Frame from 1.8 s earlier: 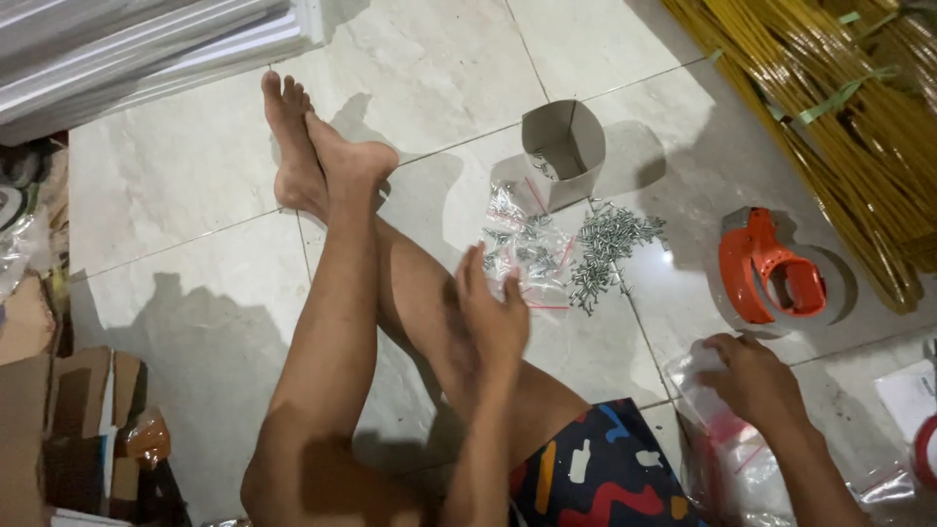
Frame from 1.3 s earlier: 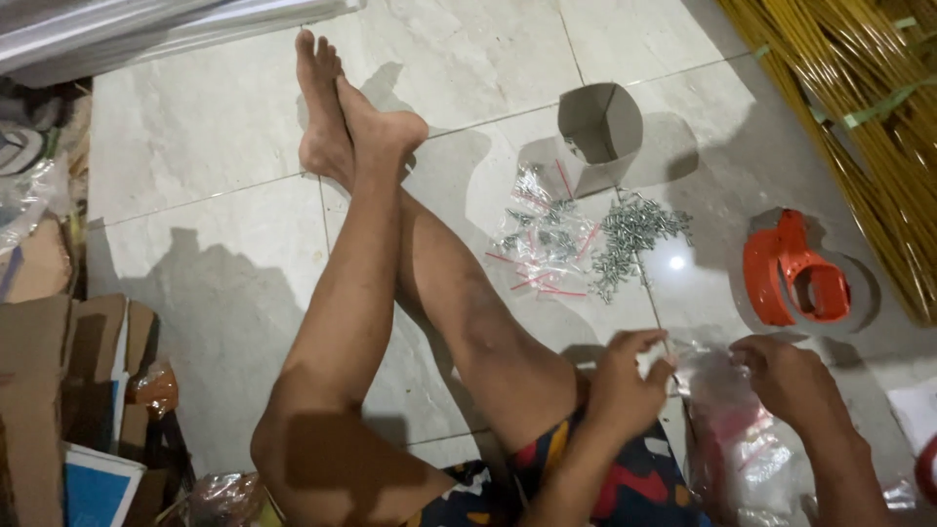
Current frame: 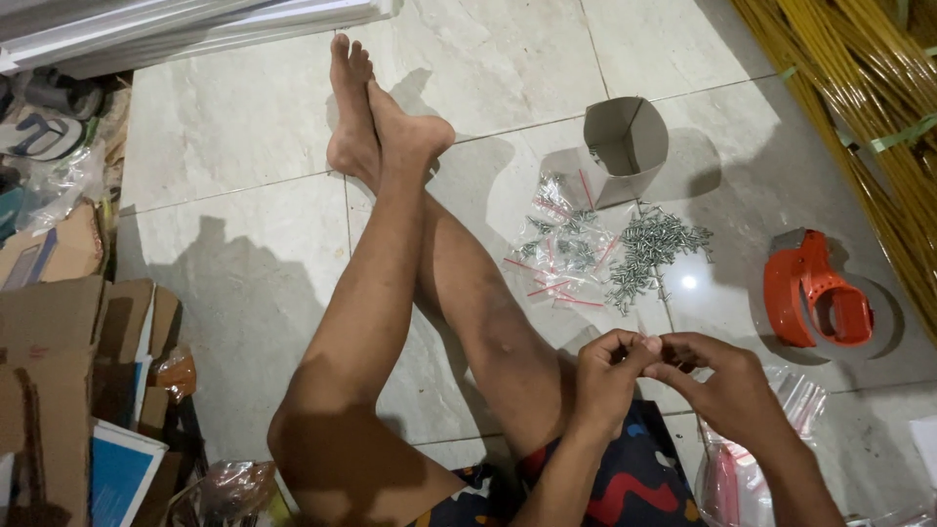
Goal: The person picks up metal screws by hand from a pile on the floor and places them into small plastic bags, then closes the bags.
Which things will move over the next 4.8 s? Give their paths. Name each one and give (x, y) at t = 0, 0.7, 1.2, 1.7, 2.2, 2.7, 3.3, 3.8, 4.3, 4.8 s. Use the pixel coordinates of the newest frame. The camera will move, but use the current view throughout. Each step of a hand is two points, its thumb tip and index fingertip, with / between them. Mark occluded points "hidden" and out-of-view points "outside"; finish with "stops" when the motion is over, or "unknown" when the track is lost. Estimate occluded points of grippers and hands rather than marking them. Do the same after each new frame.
small clear zip bag: (653, 351) (670, 355) (665, 363) (635, 361) (590, 341) (597, 346) (611, 349) stops
handful of metal screws: hidden hidden hidden hidden (642, 287) (683, 297) (685, 338) (680, 358) (680, 353) (688, 348)
left hand: (391, 102)/(346, 44) (382, 99)/(344, 41) (378, 102)/(343, 42) (371, 100)/(339, 44) (390, 113)/(332, 42) (365, 93)/(333, 44) (391, 106)/(345, 43) (378, 97)/(348, 42) (373, 95)/(346, 41) (394, 108)/(344, 41)
right hand: (651, 375)/(650, 345) (688, 352)/(692, 344) (688, 354)/(686, 348) (663, 314)/(688, 284) (634, 292)/(633, 279) (689, 286)/(678, 281) (709, 314)/(661, 305) (701, 378)/(658, 315) (692, 371)/(655, 314) (696, 351)/(669, 308)

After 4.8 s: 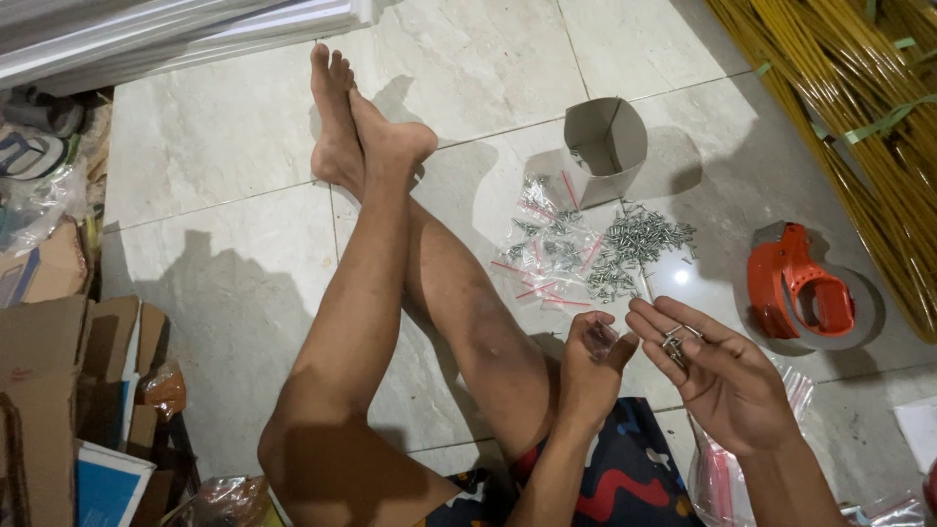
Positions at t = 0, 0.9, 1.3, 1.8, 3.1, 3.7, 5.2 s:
small clear zip bag: (600, 341) (583, 333) (583, 332) (590, 334) (619, 350) (637, 358) (567, 265)
handful of metal screws: (678, 343) (661, 300) hidden hidden hidden hidden hidden
left hand: (377, 116)/(324, 52) (363, 104)/(320, 52) (371, 107)/(323, 52) (363, 100)/(322, 50) (376, 112)/(324, 53) (361, 107)/(326, 59) (400, 121)/(332, 62)
right hand: (685, 346)/(657, 304) (639, 300)/(644, 298) (647, 318)/(636, 302) (654, 316)/(656, 312) (680, 352)/(598, 324) (651, 359)/(653, 321) (589, 248)/(575, 254)

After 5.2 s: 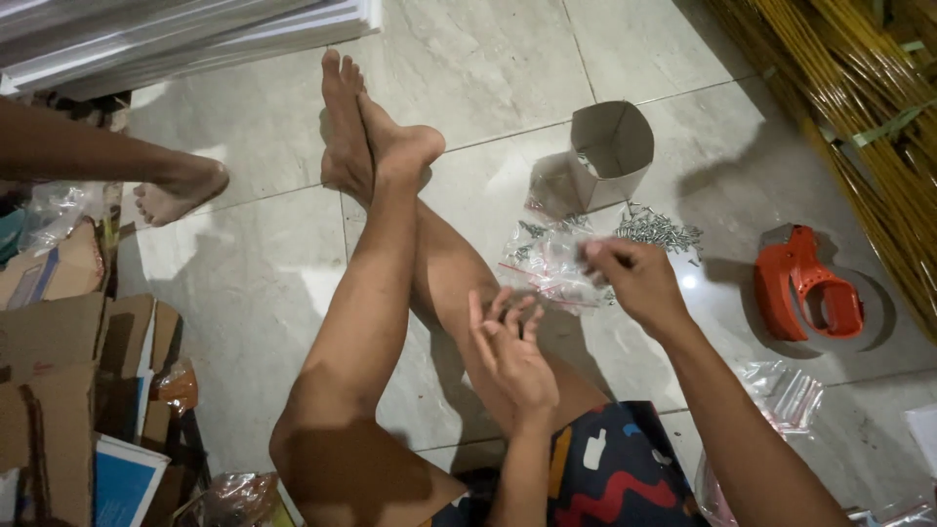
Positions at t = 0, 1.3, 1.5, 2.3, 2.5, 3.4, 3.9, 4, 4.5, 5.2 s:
small clear zip bag: hidden hidden (755, 382) (678, 355) (666, 360) (632, 347) (619, 331) (617, 332) (625, 336) (637, 346)
left hand: (403, 123)/(336, 64) (361, 104)/(328, 53) (389, 114)/(330, 58) (361, 116)/(325, 57) (358, 104)/(321, 58) (382, 111)/(326, 50) (394, 117)/(336, 45) (385, 109)/(330, 45) (366, 97)/(332, 47) (395, 119)/(325, 46)
right hand: (590, 249)/(576, 255) (762, 381)/(750, 370) (799, 402)/(787, 368) (684, 363)/(685, 367) (666, 358)/(651, 357) (668, 339)/(659, 335) (627, 331)/(629, 311) (621, 329)/(626, 313) (640, 320)/(642, 313) (641, 338)/(638, 342)

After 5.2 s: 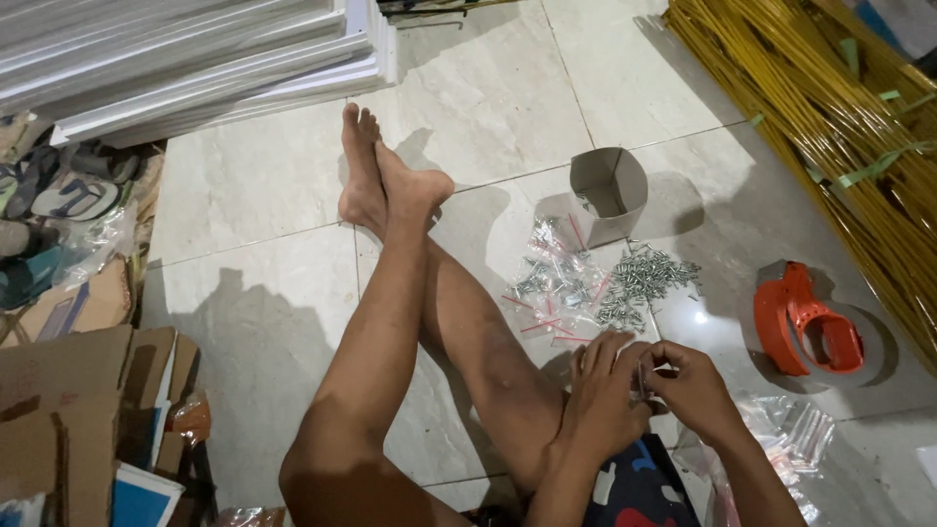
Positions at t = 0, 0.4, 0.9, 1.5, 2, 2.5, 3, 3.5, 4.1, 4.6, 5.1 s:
small clear zip bag: (641, 381) (627, 371) (610, 355) (589, 347) (566, 347) (587, 348) (578, 346) stops
left hand: (410, 169)/(350, 109) (404, 166)/(352, 109) (412, 167)/(358, 113) (400, 154)/(349, 106) (403, 161)/(352, 107) (398, 157)/(352, 105) (397, 158)/(348, 107) (402, 166)/(348, 107) (401, 166)/(350, 108) (382, 155)/(346, 108) (388, 154)/(346, 107)
right hand: (647, 374)/(644, 378) (626, 369)/(637, 366) (605, 378)/(604, 350) (621, 373)/(598, 386) (663, 346)/(659, 298) (627, 320)/(618, 310) (639, 300)/(639, 296) (678, 285)/(633, 275) (670, 332)/(630, 278) (664, 329)/(631, 280) (670, 318)/(633, 279)

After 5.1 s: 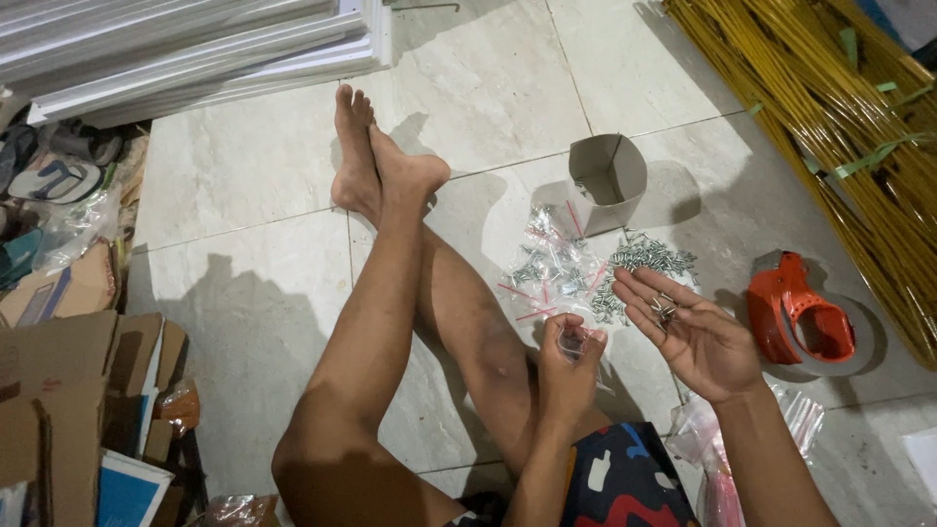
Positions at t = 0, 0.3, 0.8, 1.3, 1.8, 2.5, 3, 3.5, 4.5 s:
small clear zip bag: (572, 340) (573, 340) (574, 341) (571, 338) (571, 334) (577, 337) (584, 343) (597, 346) (592, 344)
handful of metal screws: (663, 310) (669, 311) (664, 312) hidden hidden (662, 313) (654, 318) (643, 325) hidden
left hand: (387, 141)/(344, 90) (384, 141)/(345, 92) (387, 143)/(344, 92) (394, 143)/(350, 90) (410, 153)/(353, 89) stops
right hand: (674, 314)/(637, 274) (695, 306)/(639, 272) (665, 321)/(638, 275) (652, 314)/(645, 318) (642, 323)/(634, 318) (667, 297)/(649, 301) (653, 321)/(642, 308) (625, 332)/(618, 338) (622, 321)/(570, 302)

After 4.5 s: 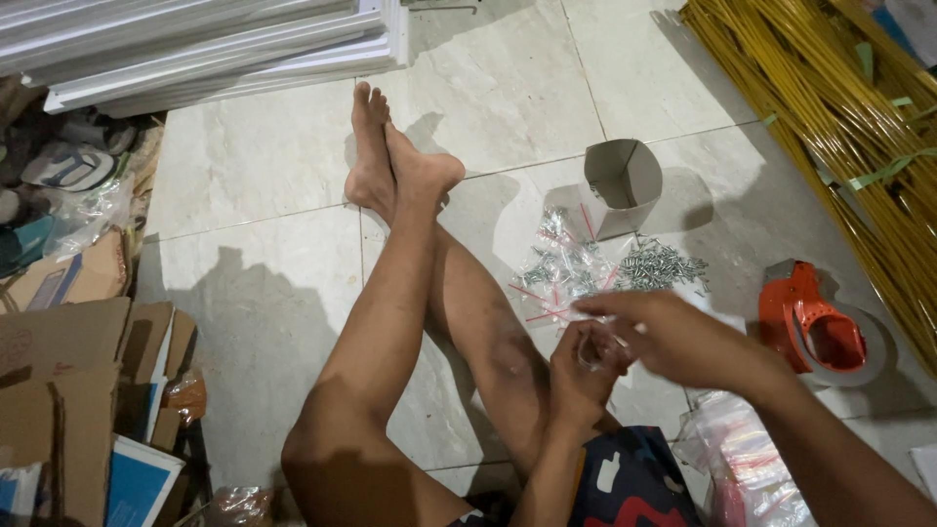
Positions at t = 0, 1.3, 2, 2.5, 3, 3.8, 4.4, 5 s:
small clear zip bag: (596, 348) (597, 343) (601, 342) (603, 346) (604, 344) (609, 364) (630, 382) (635, 366)
left hand: (418, 151)/(367, 89) (419, 148)/(369, 90) (413, 142)/(367, 83) (423, 147)/(362, 87) (417, 134)/(365, 86) (352, 107)/(365, 98) (354, 107)/(374, 110) (628, 361)/(623, 364)
right hand: (628, 327)/(576, 306) (667, 286)/(656, 276) (659, 295)/(659, 289) (660, 291)/(659, 280) (658, 285)/(659, 270) (621, 368)/(613, 361) (639, 366)/(632, 368) (646, 358)/(639, 361)

